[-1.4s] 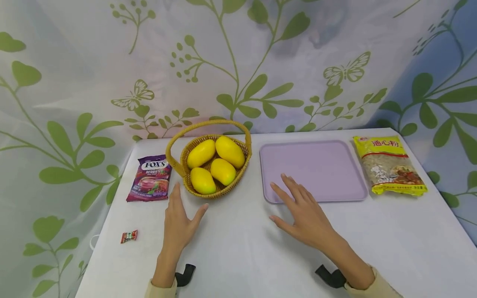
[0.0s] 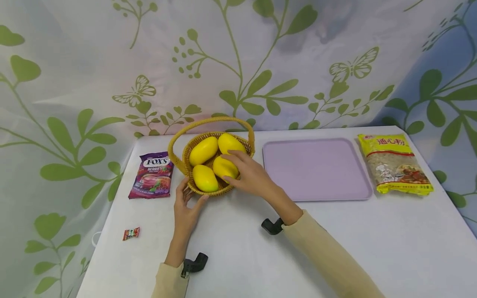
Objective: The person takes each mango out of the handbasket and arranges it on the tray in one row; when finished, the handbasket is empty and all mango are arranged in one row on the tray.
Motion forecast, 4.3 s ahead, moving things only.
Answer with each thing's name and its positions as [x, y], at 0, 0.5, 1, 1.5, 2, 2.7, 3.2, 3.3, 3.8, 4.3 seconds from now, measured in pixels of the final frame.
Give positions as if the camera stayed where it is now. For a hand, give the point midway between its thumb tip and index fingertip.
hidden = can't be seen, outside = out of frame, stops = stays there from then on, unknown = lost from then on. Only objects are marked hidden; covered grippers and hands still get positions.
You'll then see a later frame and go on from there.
yellow mango: [224, 168] [223, 169] [224, 169] [223, 168] [225, 166] [232, 166] [247, 167] [251, 168] [265, 169] [274, 166]
right hand: [225, 168] [220, 171] [222, 174] [223, 173] [225, 171] [233, 172] [247, 175] [251, 176] [267, 177] [276, 171]

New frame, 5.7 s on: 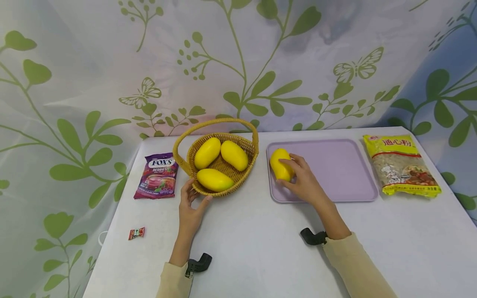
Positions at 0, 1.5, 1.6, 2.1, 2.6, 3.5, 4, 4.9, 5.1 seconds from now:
yellow mango: [215, 180] [215, 180] [215, 180] [215, 180] [213, 179] [213, 179] [213, 179] [214, 172] [217, 170]
right hand: [283, 172] [264, 168] [257, 170] [226, 178] [214, 181] [213, 183] [214, 182] [217, 178] [219, 176]

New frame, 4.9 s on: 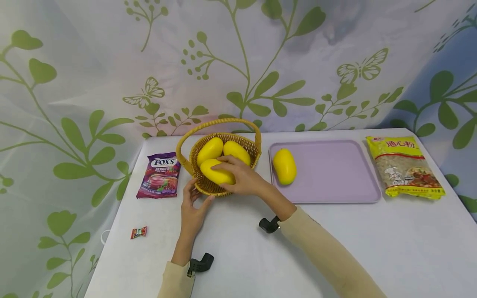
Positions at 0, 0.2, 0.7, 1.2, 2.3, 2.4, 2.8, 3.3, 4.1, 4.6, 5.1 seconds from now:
yellow mango: [217, 172] [220, 170] [229, 166] [240, 159] [288, 158] [293, 158] [306, 158] [308, 160] [308, 163] stops
right hand: [219, 178] [222, 176] [230, 171] [242, 168] [290, 165] [295, 164] [307, 162] [310, 163] stops

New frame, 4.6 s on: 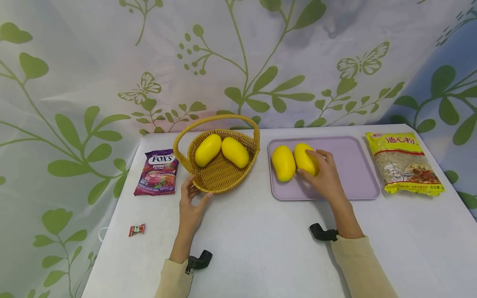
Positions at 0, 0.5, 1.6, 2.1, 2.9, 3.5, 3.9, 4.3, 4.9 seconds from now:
right hand: [308, 162] [308, 162] [309, 159] [278, 164] [242, 161] [232, 158] [229, 158] stops

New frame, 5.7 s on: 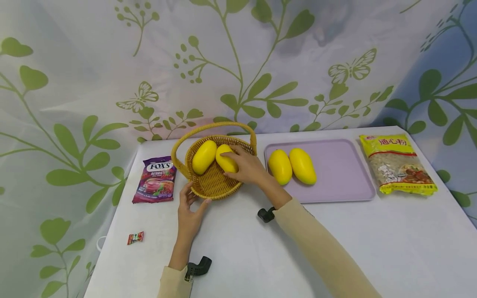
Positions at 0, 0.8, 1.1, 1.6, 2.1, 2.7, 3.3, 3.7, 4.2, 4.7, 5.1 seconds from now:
yellow mango: [227, 159] [226, 155] [231, 156] [246, 160] [265, 160] [300, 148] [326, 152] [325, 159] stops
right hand: [226, 165] [226, 162] [231, 164] [246, 170] [268, 170] [304, 157] [327, 156] [327, 162] stops

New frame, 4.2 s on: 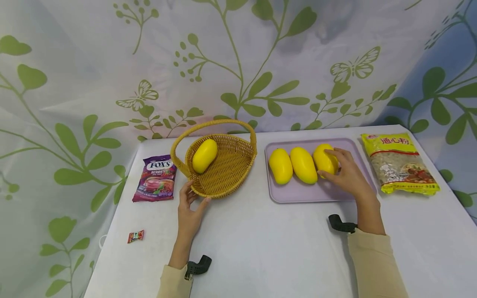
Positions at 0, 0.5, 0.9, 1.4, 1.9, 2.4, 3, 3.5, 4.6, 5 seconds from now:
yellow mango: [204, 156] [204, 156] [204, 156] [204, 156] [204, 156] [204, 156] [204, 156] [203, 158] [208, 169] [211, 169]
right hand: [328, 163] [328, 162] [328, 162] [327, 156] [284, 165] [245, 173] [219, 164] [205, 162] [207, 174] [210, 175]

